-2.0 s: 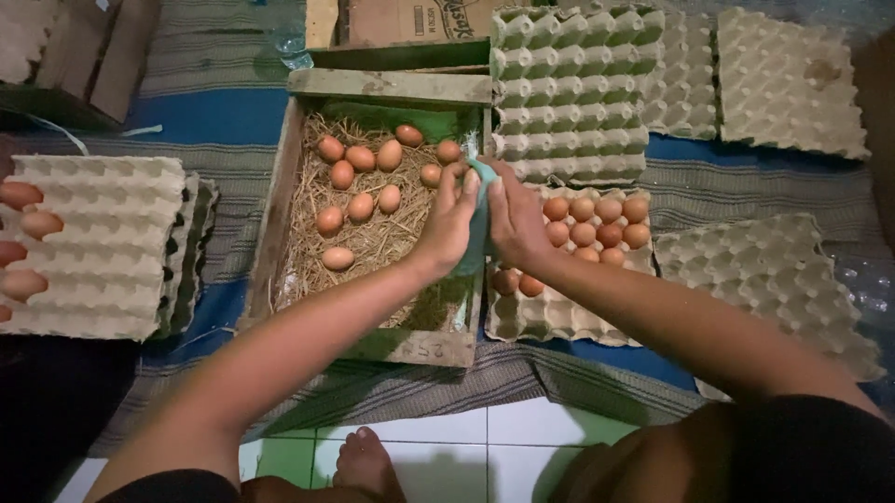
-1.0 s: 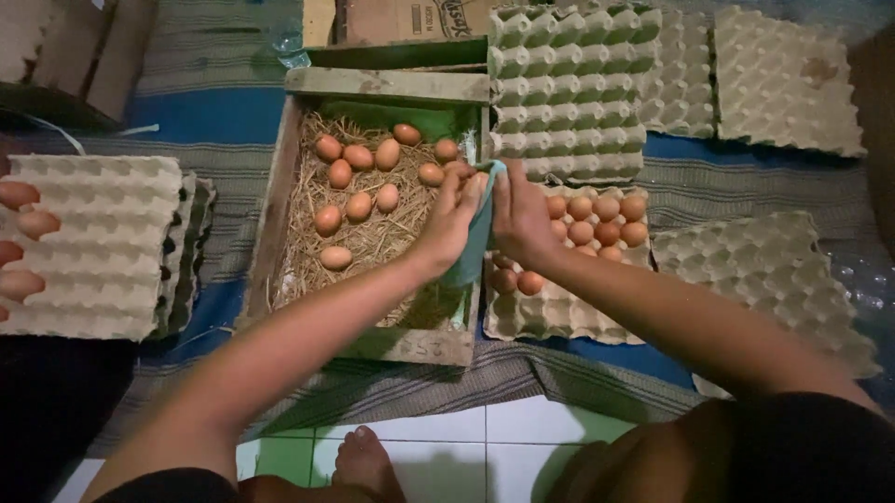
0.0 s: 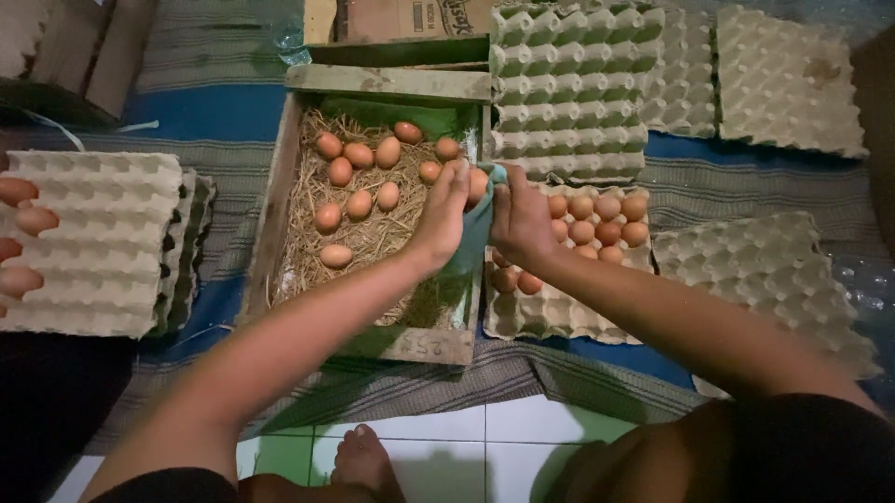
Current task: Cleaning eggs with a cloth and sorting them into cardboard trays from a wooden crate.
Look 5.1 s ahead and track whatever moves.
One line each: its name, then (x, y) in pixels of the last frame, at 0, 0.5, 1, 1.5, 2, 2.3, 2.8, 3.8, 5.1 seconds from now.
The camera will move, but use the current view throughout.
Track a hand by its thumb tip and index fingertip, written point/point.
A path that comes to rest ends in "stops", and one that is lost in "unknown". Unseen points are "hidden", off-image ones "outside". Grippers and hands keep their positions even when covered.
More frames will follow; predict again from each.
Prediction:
teal cloth: (481, 221) (475, 210) (480, 199) (480, 200) (476, 194) (479, 200) (484, 196) (488, 192) (483, 207)
left hand: (462, 165)/(481, 177) (465, 162)/(475, 171) (482, 177)/(474, 171) (478, 179)/(469, 174) (457, 157)/(458, 188) (475, 176)/(471, 173) (480, 163)/(471, 197) (479, 178)/(476, 176) (468, 172)/(462, 225)
right hand: (495, 185)/(493, 175) (486, 192)/(482, 162) (471, 219)/(477, 162) (472, 215)/(474, 173) (455, 213)/(463, 158) (465, 212)/(476, 163) (477, 208)/(487, 191) (482, 213)/(489, 188) (491, 230)/(494, 205)

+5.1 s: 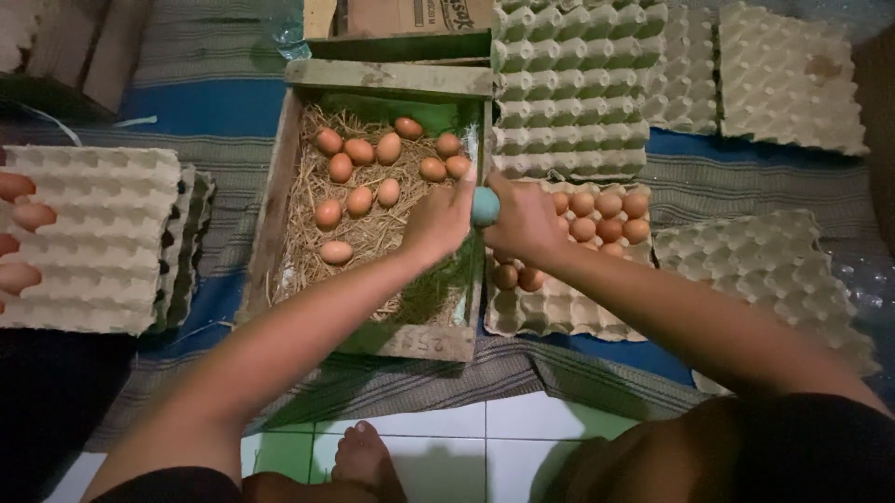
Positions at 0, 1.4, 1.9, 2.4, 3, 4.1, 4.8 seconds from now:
left hand: (469, 170)/(463, 223) (470, 174)/(463, 226) (482, 183)/(467, 216) (472, 171)/(474, 191) (467, 168)/(457, 218) (469, 183)/(475, 192) (472, 180)/(476, 192)

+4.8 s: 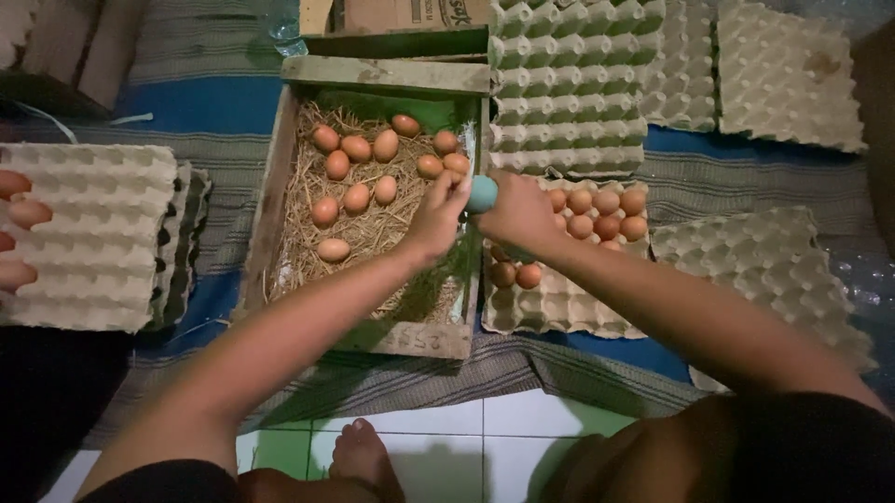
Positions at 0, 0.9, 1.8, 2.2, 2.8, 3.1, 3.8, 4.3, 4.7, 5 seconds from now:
teal cloth: (481, 194) (468, 199) (462, 210) (469, 210) (473, 199) (479, 223) (473, 226) (478, 224) (482, 222) (474, 221)
left hand: (471, 179)/(474, 192) (446, 156)/(464, 183) (451, 158)/(464, 181) (451, 152)/(461, 182) (453, 151)/(464, 153) (472, 159)/(480, 170) (467, 168)/(497, 212) (466, 173)/(478, 198) (472, 175)/(481, 185) (465, 168)/(490, 203)
right hand: (486, 215)/(489, 197) (468, 227)/(484, 177) (466, 186)/(454, 157) (488, 172)/(463, 144) (465, 199)/(472, 159) (494, 160)/(492, 167) (483, 171)/(493, 179) (494, 162)/(492, 185) (488, 157)/(490, 177) (465, 196)/(479, 188)

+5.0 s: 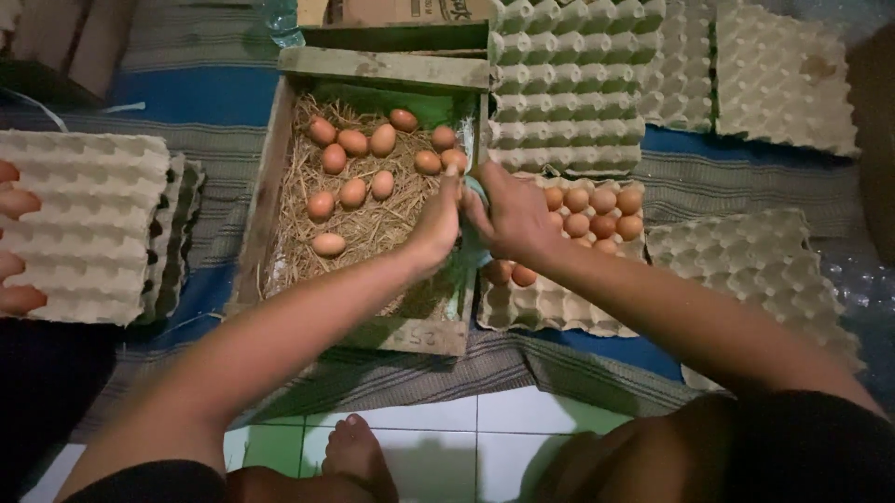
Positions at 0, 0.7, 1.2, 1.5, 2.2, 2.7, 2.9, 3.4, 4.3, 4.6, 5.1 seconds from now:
teal cloth: (473, 221) (466, 200) (469, 198) (472, 211) (481, 222) (482, 224) (473, 217) (472, 203) (473, 214) stops
left hand: (465, 167)/(489, 202) (451, 155)/(461, 190) (459, 153)/(462, 170) (445, 152)/(461, 192) (468, 179)/(475, 188) (461, 169)/(478, 190) (443, 146)/(457, 170) (464, 161)/(464, 157) (455, 148)/(472, 176) (456, 147)/(474, 178) (450, 159)/(460, 179)
right hand: (464, 195)/(478, 187) (473, 188)/(460, 147) (474, 185)/(467, 148) (484, 184)/(473, 159) (492, 196)/(491, 179) (489, 190)/(492, 184) (477, 186)/(487, 189) (483, 194)/(480, 146) (480, 185)/(468, 162) (467, 198)/(469, 157) (472, 189)/(469, 159)

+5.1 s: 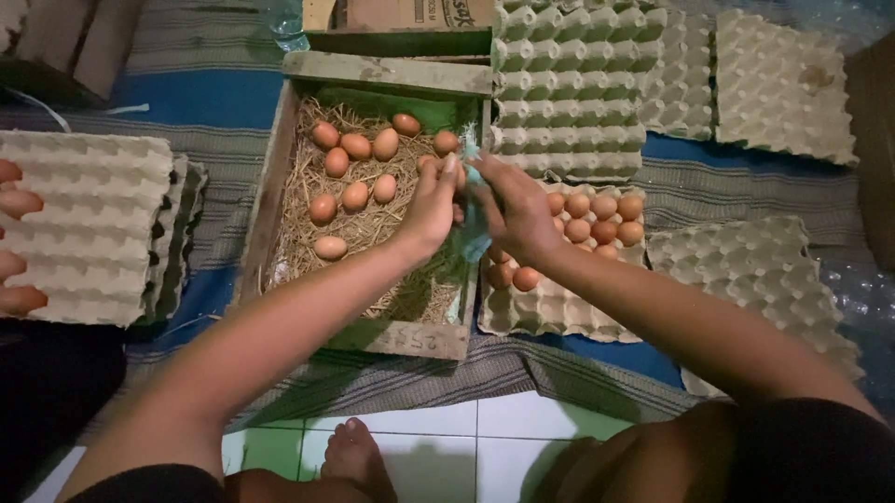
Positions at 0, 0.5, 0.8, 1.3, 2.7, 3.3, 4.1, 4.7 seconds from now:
teal cloth: (474, 212) (468, 184) (468, 198) (476, 210) (476, 207) (474, 195) (480, 215) (471, 208)
brown egg: (457, 177) (458, 180) (459, 181) (461, 183) (460, 184) (457, 187) (453, 191) (428, 177)
left hand: (451, 159)/(461, 179) (448, 158)/(467, 169) (452, 147)/(445, 175) (456, 150)/(473, 173) (453, 146)/(457, 164) (473, 155)/(487, 157) (444, 155)/(457, 168) (409, 139)/(422, 165)
right hand: (473, 188)/(470, 158) (470, 197)/(455, 169) (467, 199)/(470, 155) (479, 190)/(475, 159) (479, 190)/(472, 160) (466, 198)/(470, 158) (482, 173)/(484, 160) (483, 224)/(491, 216)

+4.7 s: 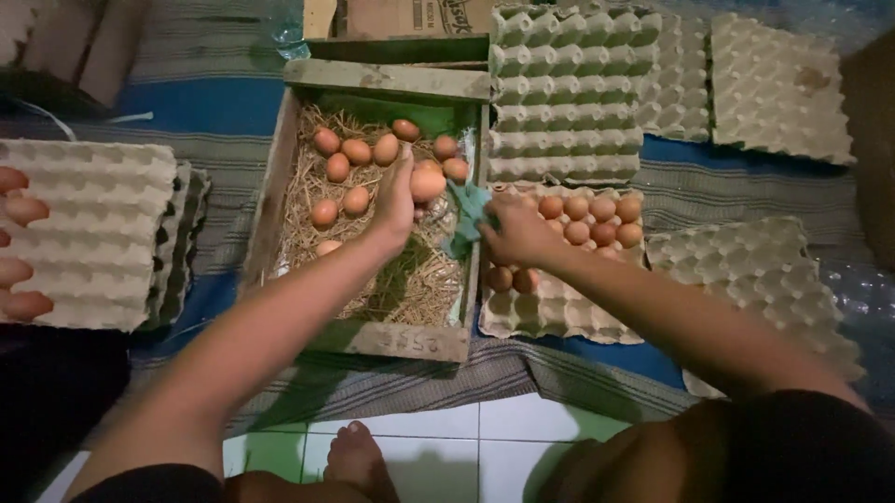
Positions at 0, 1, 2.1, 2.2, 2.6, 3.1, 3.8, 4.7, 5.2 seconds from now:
teal cloth: (468, 214) hidden (471, 199) (471, 199) (471, 199) (471, 199) (472, 205) (479, 218) (485, 229)
brown egg: (427, 183) (470, 213) hidden hidden hidden hidden hidden hidden (552, 281)
left hand: (408, 146)/(420, 171) (459, 174)/(470, 196) (505, 235)/(495, 249) (507, 234)/(500, 242) (526, 256)/(525, 229) (497, 256)/(499, 233) (483, 257)/(497, 247) (497, 259)/(504, 243) (469, 241)/(475, 224)
right hand: (481, 230)/(489, 222) (466, 229)/(464, 189) (574, 258)/(562, 227) (579, 263)/(567, 236) (572, 288)/(556, 271) (558, 293)/(545, 265) (546, 288)/(548, 283) (541, 288)/(554, 281) (549, 239)/(552, 221)

